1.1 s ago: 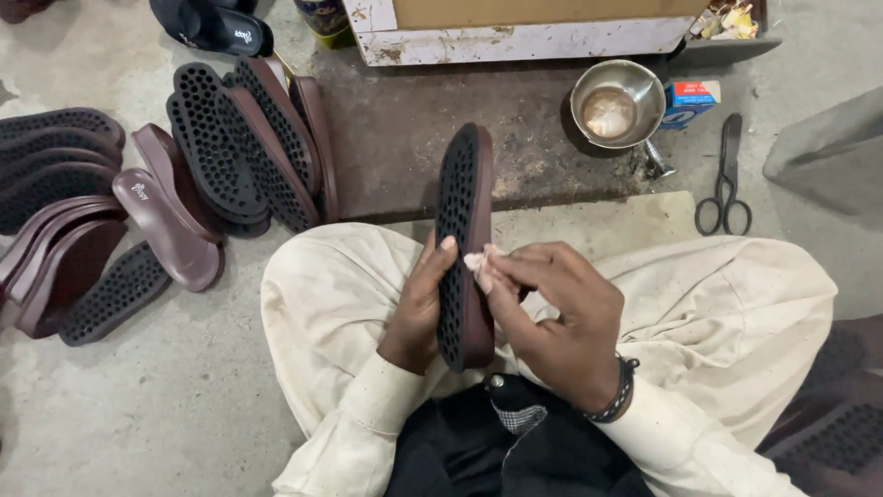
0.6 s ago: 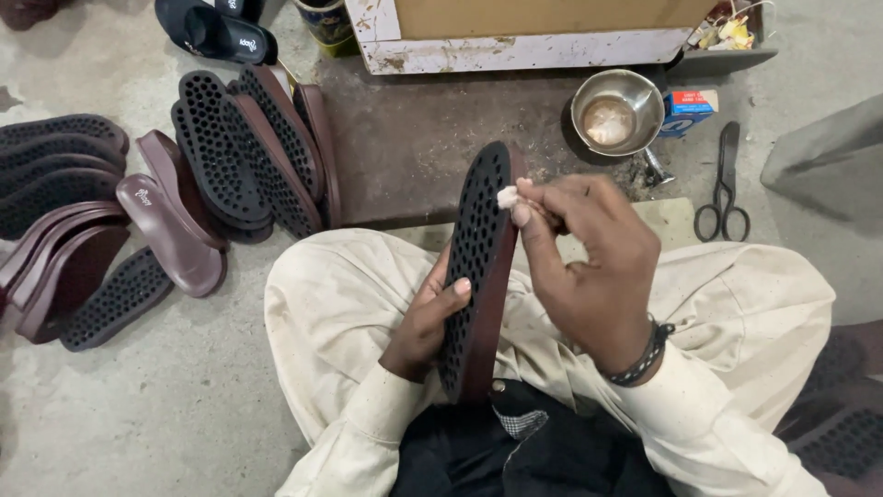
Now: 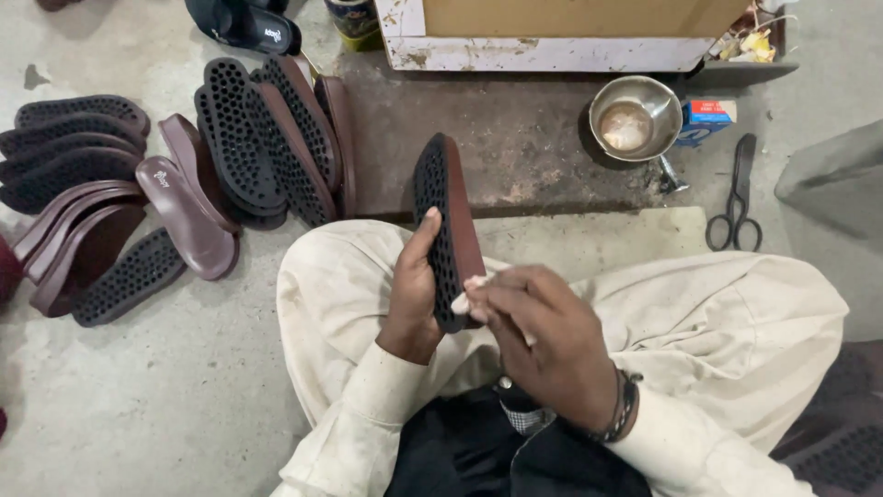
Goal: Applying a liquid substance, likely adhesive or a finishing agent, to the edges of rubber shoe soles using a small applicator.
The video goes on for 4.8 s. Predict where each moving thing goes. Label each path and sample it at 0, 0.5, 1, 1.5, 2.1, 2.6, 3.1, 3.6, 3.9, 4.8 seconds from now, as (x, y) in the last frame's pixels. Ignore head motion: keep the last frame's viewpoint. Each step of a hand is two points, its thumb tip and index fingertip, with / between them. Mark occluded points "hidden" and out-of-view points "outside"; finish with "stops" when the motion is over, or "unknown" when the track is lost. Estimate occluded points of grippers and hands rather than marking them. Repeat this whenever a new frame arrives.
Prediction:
maroon shoe sole with black honeycomb tread: (447, 232) (443, 238) (450, 235) (485, 170) (470, 317) (476, 328) (460, 323) (457, 311) (440, 285) (465, 279)
small white cloth applicator wad: (466, 297) (477, 288) (483, 266) (578, 211) (505, 230) (514, 225) (467, 269) (455, 278) (445, 323) (495, 259)
left hand: (435, 211)/(456, 220) (427, 209)/(445, 217) (416, 209)/(452, 206) (475, 266)/(410, 180) (476, 265)/(508, 229) (484, 257)/(518, 229) (448, 219)/(465, 237) (441, 200)/(455, 224) (414, 186)/(444, 196) (418, 192)/(443, 193)
right hand: (480, 308)/(471, 287) (485, 311)/(482, 290) (495, 272)/(496, 253) (589, 221)/(594, 207) (523, 230)/(508, 211) (535, 238)/(531, 211) (485, 278)/(480, 254) (470, 282)/(462, 259) (468, 326)/(450, 304) (504, 252)/(502, 238)

